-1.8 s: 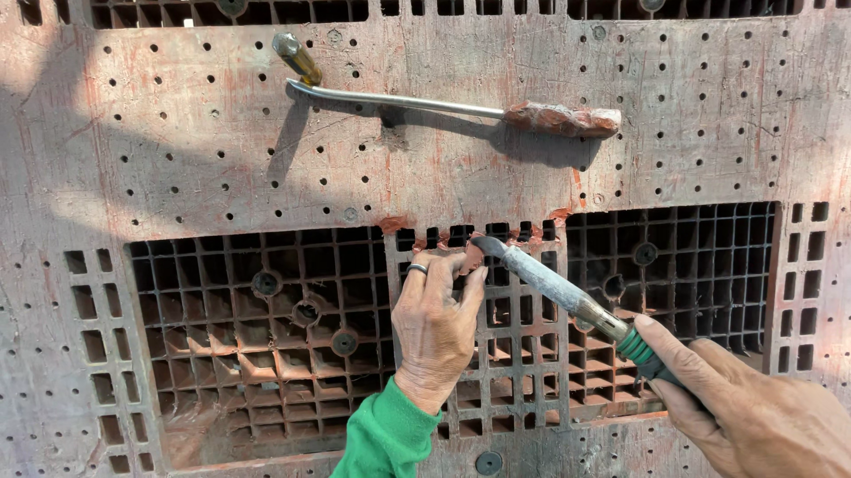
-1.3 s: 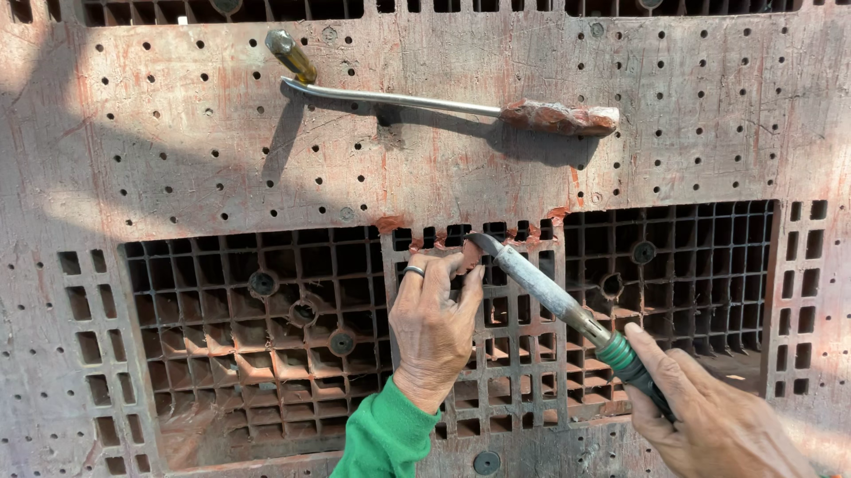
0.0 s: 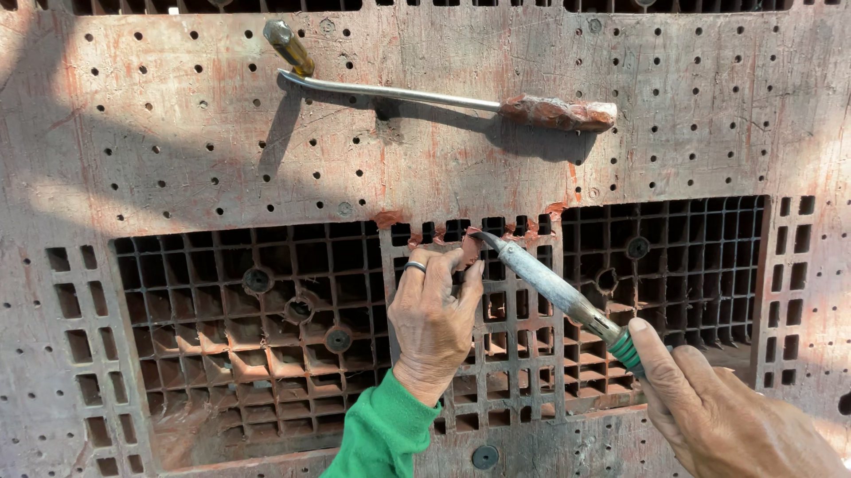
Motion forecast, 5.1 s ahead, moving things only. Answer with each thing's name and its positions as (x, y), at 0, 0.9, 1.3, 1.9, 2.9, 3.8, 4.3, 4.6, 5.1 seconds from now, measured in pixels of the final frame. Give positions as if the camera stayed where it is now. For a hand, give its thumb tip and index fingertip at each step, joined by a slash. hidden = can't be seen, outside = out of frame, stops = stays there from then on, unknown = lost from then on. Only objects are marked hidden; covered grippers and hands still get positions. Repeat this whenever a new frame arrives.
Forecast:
soldering iron with green and black handle: (598, 323) (616, 323) (614, 325) (607, 311) (600, 322) (605, 300) (622, 278) (767, 210) (618, 306)
left hand: (477, 265)/(461, 254) (468, 263)/(453, 250) (468, 262)/(453, 252) (473, 265)/(456, 253) (478, 266)/(461, 254) (452, 262)/(454, 269) (461, 252)/(475, 265) (468, 250)/(475, 281) (469, 251)/(477, 284)
right hand: (661, 408)/(648, 335) (680, 428)/(665, 350) (679, 422)/(655, 343) (676, 400)/(654, 324) (654, 406)/(643, 331) (663, 370)/(655, 308) (697, 336)/(672, 272) (753, 311)/(738, 250) (673, 375)/(668, 308)

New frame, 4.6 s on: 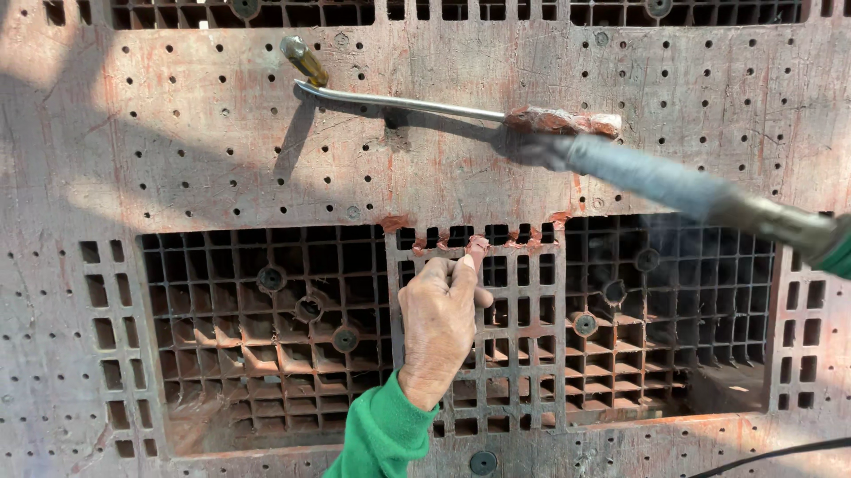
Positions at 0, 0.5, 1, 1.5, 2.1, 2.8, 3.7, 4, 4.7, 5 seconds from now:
soldering iron with green and black handle: (778, 223) (621, 317) (604, 322) (604, 325) (616, 321) (613, 320) (611, 318) (618, 317) (612, 313) (610, 312)
small reddish plastic piece: (475, 252) (476, 252) (472, 254) (473, 251) (474, 252) (472, 251) (471, 261) (427, 273) (447, 138) (451, 142)
left hand: (468, 256)/(475, 288) (470, 258)/(477, 291) (467, 254)/(474, 285) (471, 252)/(479, 283) (474, 253)/(480, 286) (474, 251)/(478, 287) (478, 270)/(479, 289) (426, 291)/(433, 292) (440, 146)/(430, 156) (446, 152)/(438, 156)
right hand: (763, 326)/(748, 264) (676, 389)/(672, 321) (663, 398)/(656, 325) (664, 413)/(653, 335) (675, 402)/(658, 330) (673, 402)/(654, 328) (677, 395)/(661, 325) (676, 383)/(668, 331) (669, 372)/(657, 316) (668, 375)/(652, 313)

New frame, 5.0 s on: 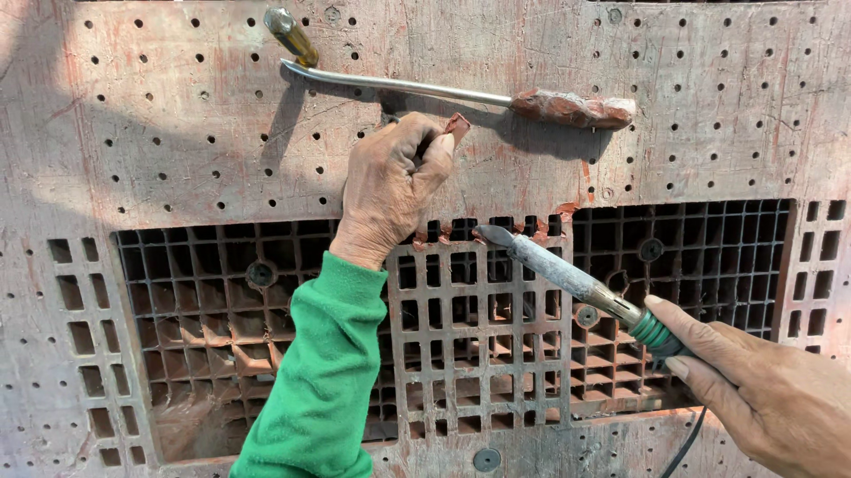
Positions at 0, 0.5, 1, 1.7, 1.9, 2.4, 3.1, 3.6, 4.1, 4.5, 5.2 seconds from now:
soldering iron with green and black handle: (616, 307) (613, 307) (615, 307) (630, 319) (633, 341) (617, 326) (620, 313) (617, 323) (624, 302) (636, 283) (630, 258)
small reddish plastic piece: (455, 129) (461, 151) (463, 162) (449, 213) (444, 287) (455, 313) (461, 313) stops
left hand: (449, 140)/(440, 144) (461, 157)/(448, 157) (463, 175)/(455, 135) (440, 230)/(435, 225) (440, 304)/(440, 282) (454, 327)/(445, 309) (459, 327)/(451, 313) stops
right hand: (675, 372)/(659, 307) (670, 371)/(655, 304) (675, 372)/(657, 306) (688, 385)/(678, 320) (688, 400)/(675, 335) (670, 395)/(656, 324) (678, 387)/(674, 320) (671, 396)/(668, 329) (688, 376)/(675, 306) (718, 357)/(673, 269) (741, 294)/(655, 251)

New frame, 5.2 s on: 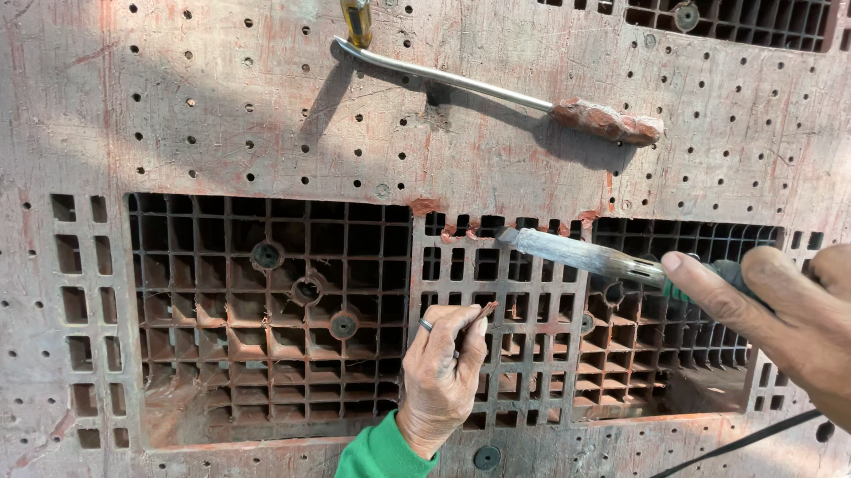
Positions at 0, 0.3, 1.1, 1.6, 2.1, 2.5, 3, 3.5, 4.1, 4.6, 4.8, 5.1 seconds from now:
soldering iron with green and black handle: (641, 271) (620, 245) (612, 245) (634, 334) (602, 337) (624, 316) (658, 307) (636, 245) (684, 292) (639, 317) (647, 306) (644, 306)
right hand: (739, 310)/(668, 266) (736, 265)/(647, 233) (728, 263)/(648, 232) (687, 418)/(678, 352) (637, 402)/(629, 338) (667, 387)/(665, 318) (749, 352)/(698, 312) (749, 275)/(668, 263) (744, 367)/(727, 306) (702, 376)/(681, 324) (709, 363)/(685, 312) (706, 360)/(682, 311)

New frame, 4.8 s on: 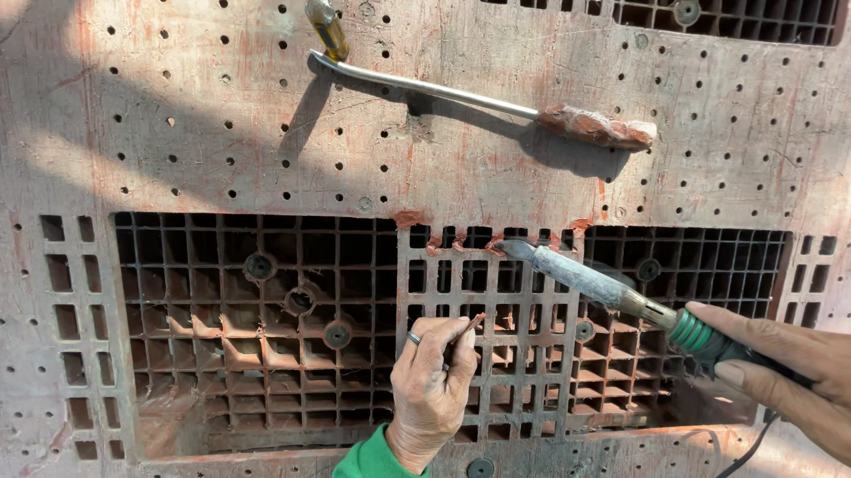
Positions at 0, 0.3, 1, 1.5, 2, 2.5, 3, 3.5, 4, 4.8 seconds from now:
soldering iron with green and black handle: (654, 312) (651, 312) (632, 316) (628, 324) (636, 315) (546, 400) (553, 418) (540, 432) (521, 427) (547, 433)
small reddish plastic piece: (476, 321) (478, 321) (474, 321) (471, 320) (471, 323) (509, 317) (526, 319) (519, 302) (493, 302) (495, 303)
left hand: (471, 337)/(466, 322) (471, 337)/(468, 323) (469, 335)/(466, 321) (468, 336)/(465, 320) (465, 335)/(460, 323) (502, 324)/(496, 297) (526, 320)/(516, 305) (514, 305)/(507, 288) (489, 310)/(490, 291) (491, 313)/(491, 289)
right hand: (720, 374)/(695, 319) (717, 371)/(692, 318) (699, 370)/(680, 326) (697, 382)/(675, 336) (675, 388)/(674, 327) (555, 466)/(564, 414) outside/(560, 429) outside/(546, 441) outside/(538, 434) outside/(573, 436)

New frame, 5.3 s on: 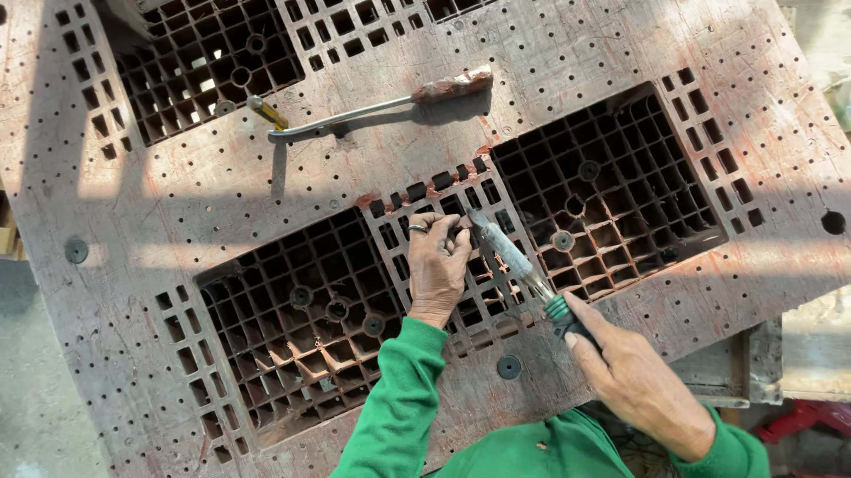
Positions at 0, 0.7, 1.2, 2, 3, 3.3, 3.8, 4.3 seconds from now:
soldering iron with green and black handle: (541, 289) (549, 273) (547, 270) (546, 285) (546, 280) (541, 272) (542, 281) (542, 274)
right hand: (571, 336)/(568, 286) (583, 318)/(581, 271) (575, 316)/(577, 274) (571, 332)/(573, 284) (569, 326)/(573, 278) (573, 321)/(571, 271) (568, 329)/(572, 281) (567, 317)/(570, 269)

